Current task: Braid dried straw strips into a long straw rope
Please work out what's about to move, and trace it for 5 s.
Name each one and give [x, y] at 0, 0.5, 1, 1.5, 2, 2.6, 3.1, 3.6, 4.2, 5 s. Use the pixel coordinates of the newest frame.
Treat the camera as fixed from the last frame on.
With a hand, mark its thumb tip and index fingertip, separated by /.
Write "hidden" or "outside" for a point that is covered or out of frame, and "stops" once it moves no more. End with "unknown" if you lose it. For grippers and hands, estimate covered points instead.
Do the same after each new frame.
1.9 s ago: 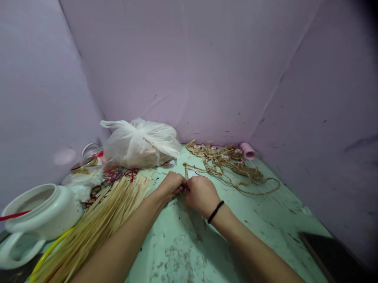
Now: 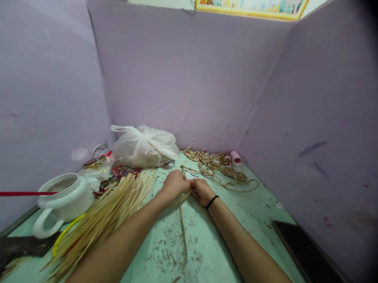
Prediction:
right hand: [188, 185]/[191, 187] [185, 186]/[186, 189] [198, 195]/[202, 197] [199, 200]/[203, 202] [195, 179]/[194, 182] [188, 184]/[190, 187] [184, 189]/[184, 187] unknown

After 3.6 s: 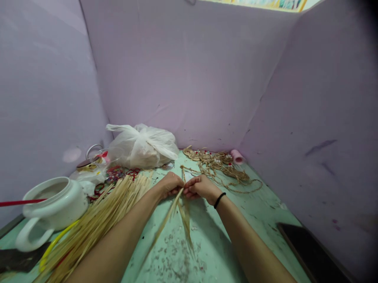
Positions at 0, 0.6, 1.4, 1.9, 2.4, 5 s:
left hand: [184, 187]/[181, 190] [186, 186]/[182, 186] [182, 189]/[184, 192] [195, 202]/[194, 195] [185, 185]/[187, 189] [184, 190]/[186, 192]

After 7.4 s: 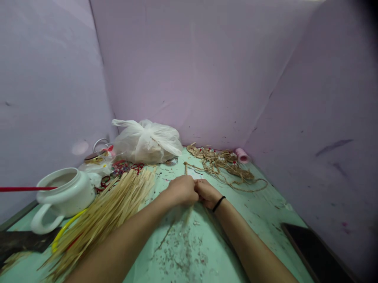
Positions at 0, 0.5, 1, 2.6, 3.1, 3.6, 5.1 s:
straw braid with loose ends: [186, 172] [187, 183] [188, 182] [188, 176] [185, 177] [187, 182] [188, 186]
right hand: [190, 190]/[193, 189] [191, 189]/[191, 189] [194, 190]/[194, 192] [193, 195]/[190, 196] [191, 197]/[193, 202] [192, 193]/[189, 195] unknown

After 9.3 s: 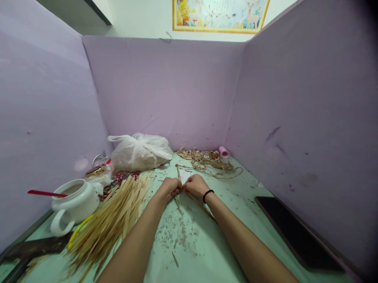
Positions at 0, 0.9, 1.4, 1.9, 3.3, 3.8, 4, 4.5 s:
left hand: [181, 188]/[180, 187] [181, 188]/[177, 188] [174, 188]/[172, 192] [173, 183]/[170, 187] unknown

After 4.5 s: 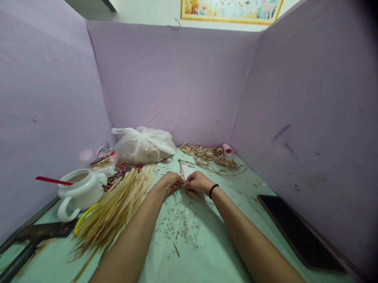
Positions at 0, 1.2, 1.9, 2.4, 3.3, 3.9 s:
single dried straw strip: hidden hidden hidden [166, 201] [172, 212] [173, 212]
left hand: [184, 182]/[178, 181] [149, 170]/[148, 172] [166, 177]/[167, 178] [180, 183]/[177, 184] stops

